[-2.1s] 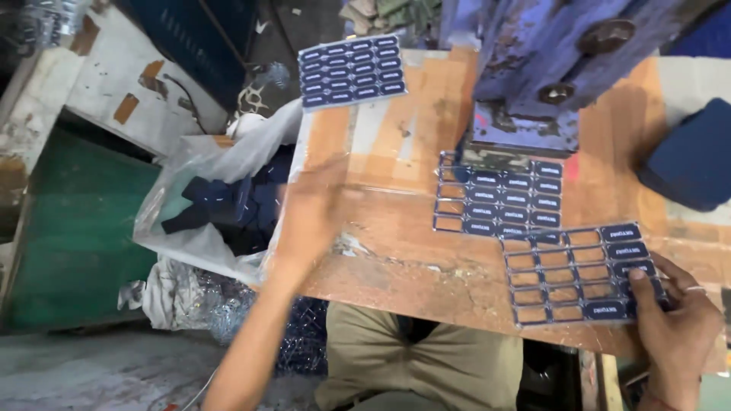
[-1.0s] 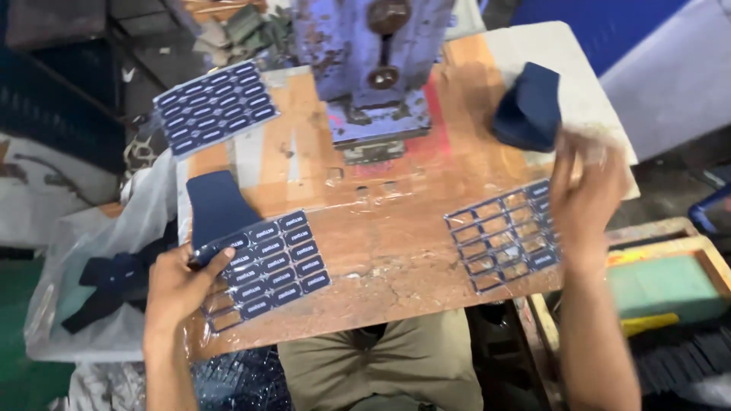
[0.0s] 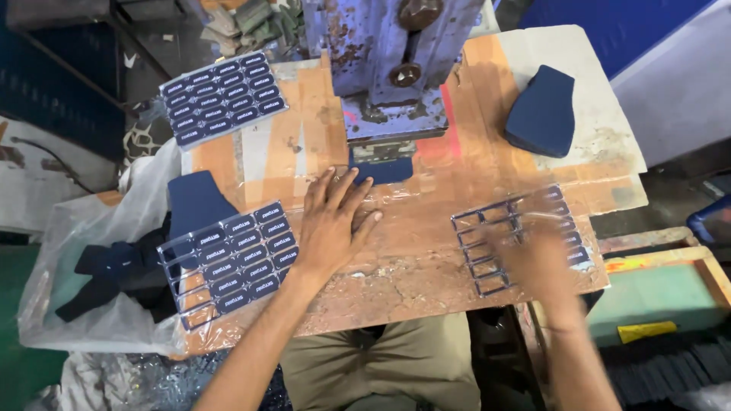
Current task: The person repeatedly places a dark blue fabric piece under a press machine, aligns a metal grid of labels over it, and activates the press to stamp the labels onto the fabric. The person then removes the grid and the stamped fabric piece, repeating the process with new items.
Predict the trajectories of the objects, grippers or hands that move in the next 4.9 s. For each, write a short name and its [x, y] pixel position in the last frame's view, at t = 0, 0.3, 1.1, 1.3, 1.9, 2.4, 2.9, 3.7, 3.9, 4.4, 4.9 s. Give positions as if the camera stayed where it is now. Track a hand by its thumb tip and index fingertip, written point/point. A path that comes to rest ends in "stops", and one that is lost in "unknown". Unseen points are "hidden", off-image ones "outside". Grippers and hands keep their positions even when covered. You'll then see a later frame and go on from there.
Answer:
mostly empty navy label grid sheet: [520, 241] [564, 265] [351, 139] [347, 139] [350, 140] [350, 141] [343, 141] [343, 141] [343, 141] [343, 141] [369, 219]
mostly filled navy label grid sheet: [231, 264] [231, 264] [231, 264] [231, 264] [231, 264] [231, 264] [233, 288] [398, 395] [480, 242] [497, 213] [525, 238]
dark blue fabric piece: [199, 209] [199, 209] [199, 209] [199, 209] [199, 209] [199, 209] [163, 256] [364, 247] [330, 228] hidden hidden
dark blue fabric piece: [382, 170] [382, 172] [379, 168] [380, 171] [387, 170] [386, 171] [377, 171] [377, 171] [377, 171] [377, 171] [394, 224]
left hand: [377, 216]/[367, 181] [376, 219]/[365, 184] [380, 219]/[360, 179] [383, 218]/[359, 175] [385, 220]/[360, 174] [381, 224]/[358, 181] [201, 282]/[177, 263] [369, 229]/[357, 214] [378, 270]/[379, 243] [352, 204]/[327, 165] [347, 281]/[369, 246]
right hand: [481, 231]/[517, 197] [611, 265]/[620, 257] [419, 145]/[417, 148] [417, 148]/[419, 155] [418, 149]/[419, 157] [418, 152]/[420, 159] [442, 278]/[440, 244] [441, 354]/[432, 351] [521, 214]/[527, 198] [543, 207]/[552, 194] [535, 159]/[546, 130]

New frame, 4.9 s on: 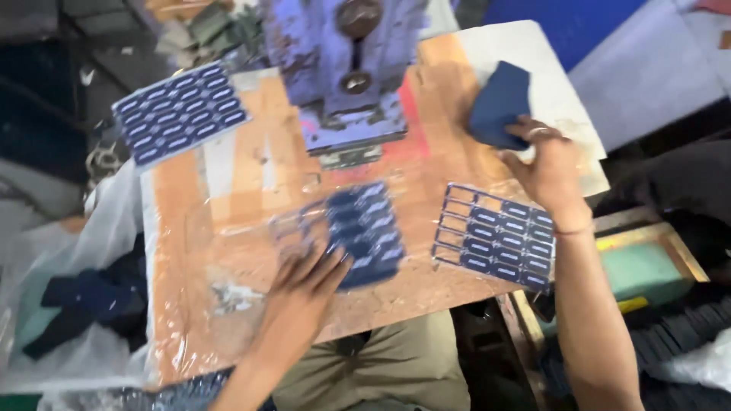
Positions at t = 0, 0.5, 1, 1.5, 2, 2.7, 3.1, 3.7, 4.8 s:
mostly empty navy label grid sheet: [339, 234] [200, 232] [188, 251] [188, 251] [188, 251] [188, 251] [188, 251] [188, 251] [334, 379]
mostly filled navy label grid sheet: [497, 237] [497, 237] [497, 237] [497, 237] [522, 243] [365, 181] [370, 182] [371, 184] [369, 190]
dark blue fabric piece: [365, 237] [219, 244] [205, 254] [205, 254] [205, 254] [205, 254] [205, 254] [205, 254] [339, 272]
dark blue fabric piece: [500, 108] [383, 226] [352, 178] [347, 175] [347, 177] [349, 180] [351, 182] [339, 188] [339, 188]
left hand: [324, 297]/[344, 260] [243, 289]/[209, 257] [347, 233]/[330, 190] [353, 234]/[332, 192] [353, 235]/[330, 194] [325, 232]/[328, 198] [326, 227]/[325, 192] [307, 226]/[299, 199] [334, 235]/[343, 251]
right hand: [502, 157]/[510, 128] [414, 286]/[405, 263] [365, 222]/[367, 184] [367, 237]/[364, 197] [565, 243]/[573, 226] [404, 183]/[415, 151] [406, 182]/[417, 150] [424, 201]/[433, 169] [386, 393]/[386, 386]

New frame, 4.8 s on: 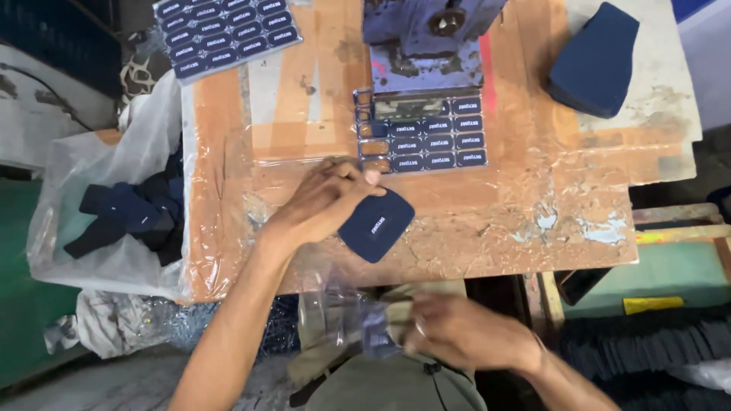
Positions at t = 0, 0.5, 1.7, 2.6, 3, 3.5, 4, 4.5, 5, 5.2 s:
mostly empty navy label grid sheet: [354, 325] [524, 191] [573, 203] [573, 203] [604, 222] [365, 154] [362, 145] stops
mostly filled navy label grid sheet: [420, 132] [420, 132] [258, 207] [224, 201] [224, 201] [224, 201] [224, 201] [224, 201] [224, 201] [220, 209]
dark blue fabric piece: [372, 219] [161, 199] hidden hidden hidden hidden hidden hidden hidden hidden
dark blue fabric piece: [379, 129] [379, 129] [218, 149] [192, 145] [192, 145] [192, 145] [192, 145] [192, 145] [192, 145] [173, 160]
dark blue fabric piece: hidden hidden [603, 48] [405, 115] [405, 114] [408, 104] [409, 107] [408, 109] [407, 118] [407, 118]
left hand: [374, 179]/[377, 198] [241, 207]/[239, 182] [238, 192]/[213, 167] [391, 169]/[384, 128] [390, 171]/[381, 126] [402, 201]/[400, 157] [382, 165]/[381, 134] [379, 161]/[379, 132] [364, 200]/[352, 167] [208, 187]/[157, 161]
right hand: [406, 348]/[406, 341] [586, 201]/[591, 188] [624, 98]/[621, 86] [427, 182]/[437, 143] [645, 224]/[662, 222] [420, 151]/[431, 114] [411, 146]/[418, 119] [411, 146]/[418, 121] [430, 176]/[429, 161] [458, 215]/[456, 196]

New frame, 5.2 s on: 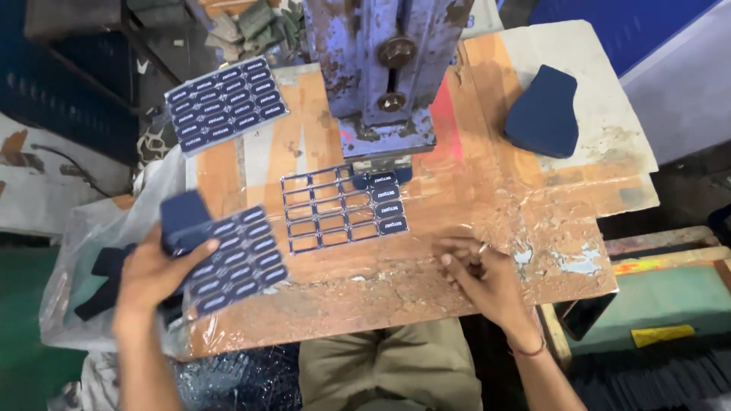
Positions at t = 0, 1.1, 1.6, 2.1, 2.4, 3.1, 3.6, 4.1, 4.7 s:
mostly empty navy label grid sheet: [345, 207] [345, 207] [345, 207] [334, 210] [270, 273] [224, 286] stops
mostly filled navy label grid sheet: [226, 265] [425, 362] [506, 232] [524, 246] [524, 246] [524, 246] [524, 246] [461, 209] [397, 169]
dark blue fabric piece: [187, 224] [350, 233] hidden hidden hidden hidden hidden hidden hidden
dark blue fabric piece: [383, 178] [383, 178] [383, 178] [369, 170] [265, 193] [220, 215] stops
dark blue fabric piece: hidden hidden hidden hidden [537, 108] [383, 172] [380, 173] [384, 170] [384, 177]
left hand: [217, 246]/[175, 225] [397, 261]/[389, 237] [248, 232]/[225, 205] [374, 175]/[359, 151] [279, 226]/[250, 183] [373, 219]/[360, 177] [375, 220]/[364, 185] [377, 229]/[367, 184] [378, 221]/[361, 188]
right hand: [444, 261]/[442, 243] [467, 322]/[470, 321] [555, 231]/[562, 228] [545, 187]/[578, 154] [540, 153]/[548, 131] [397, 218]/[405, 173] [475, 248]/[530, 198] [508, 229]/[505, 218] [439, 171]/[445, 147]

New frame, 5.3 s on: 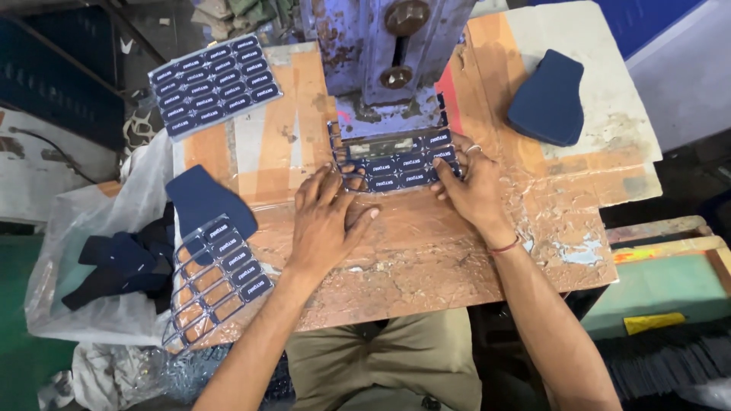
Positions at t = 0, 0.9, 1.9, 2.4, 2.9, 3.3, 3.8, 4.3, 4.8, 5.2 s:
mostly empty navy label grid sheet: [217, 280] [310, 307] [508, 244] [508, 244] [524, 240] [524, 240] [524, 240] [578, 251] [318, 228] [341, 181]
mostly filled navy label grid sheet: [395, 158] [394, 164] [394, 164] [394, 164] [296, 221] [221, 248] [210, 254] stops
dark blue fabric piece: [210, 208] [327, 239] [193, 265] hidden hidden hidden hidden hidden hidden hidden
dark blue fabric piece: [380, 168] [366, 170] [366, 170] [366, 170] [266, 188] [186, 215] stops
dark blue fabric piece: hidden hidden hidden hidden [552, 90] [396, 219] [380, 160] stops
left hand: [375, 212]/[356, 178] [341, 268]/[333, 246] [216, 269]/[209, 261] [343, 178]/[288, 131] [281, 225]/[230, 176] [209, 252]/[115, 215] [374, 212]/[363, 172] [376, 215]/[362, 174] [384, 226]/[359, 175] [364, 203]/[359, 179]
right hand: [436, 161]/[442, 136] [406, 281]/[405, 256] [561, 193]/[561, 198] [561, 196]/[572, 185] [547, 134]/[560, 114] [402, 306]/[410, 257] [385, 213]/[391, 174] [631, 264]/[640, 268] [378, 212]/[370, 202] [399, 184]/[400, 163]

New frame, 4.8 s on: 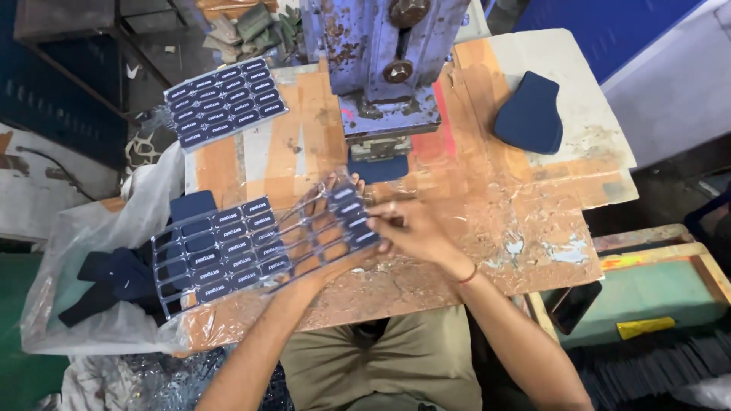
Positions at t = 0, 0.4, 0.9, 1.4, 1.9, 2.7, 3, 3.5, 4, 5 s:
mostly empty navy label grid sheet: [322, 232] [344, 189] [343, 190] [341, 182] [341, 182] [341, 182] [341, 182] [333, 185] [233, 282] [228, 283]
mostly filled navy label grid sheet: [219, 257] [219, 257] [219, 257] [219, 257] [344, 282] [479, 265] [487, 215] [505, 224] [519, 228] [519, 228]
dark blue fabric piece: [194, 220] [194, 220] [194, 220] [194, 220] [310, 254] [344, 225] [172, 237] hidden hidden hidden
dark blue fabric piece: [378, 168] [383, 168] [383, 170] [381, 173] [381, 173] [381, 173] [381, 173] [369, 165] [240, 217] [235, 225]
dark blue fabric piece: hidden hidden hidden hidden hidden hidden hidden hidden [529, 111] [384, 168]
left hand: [385, 231]/[361, 183] [366, 210]/[361, 188] [369, 212]/[362, 190] [307, 240]/[285, 211] [332, 289]/[295, 264] [382, 272]/[386, 241] [234, 250]/[225, 228] [372, 167]/[358, 135] [246, 253]/[215, 207] [380, 215]/[370, 179]
right hand: [379, 218]/[371, 209] [398, 193]/[399, 174] [398, 196]/[398, 178] [422, 233]/[419, 211] [390, 292]/[392, 240] [503, 251]/[511, 252] [530, 217]/[538, 204] [545, 206]/[573, 178] [548, 140]/[543, 135] [409, 229]/[410, 190]

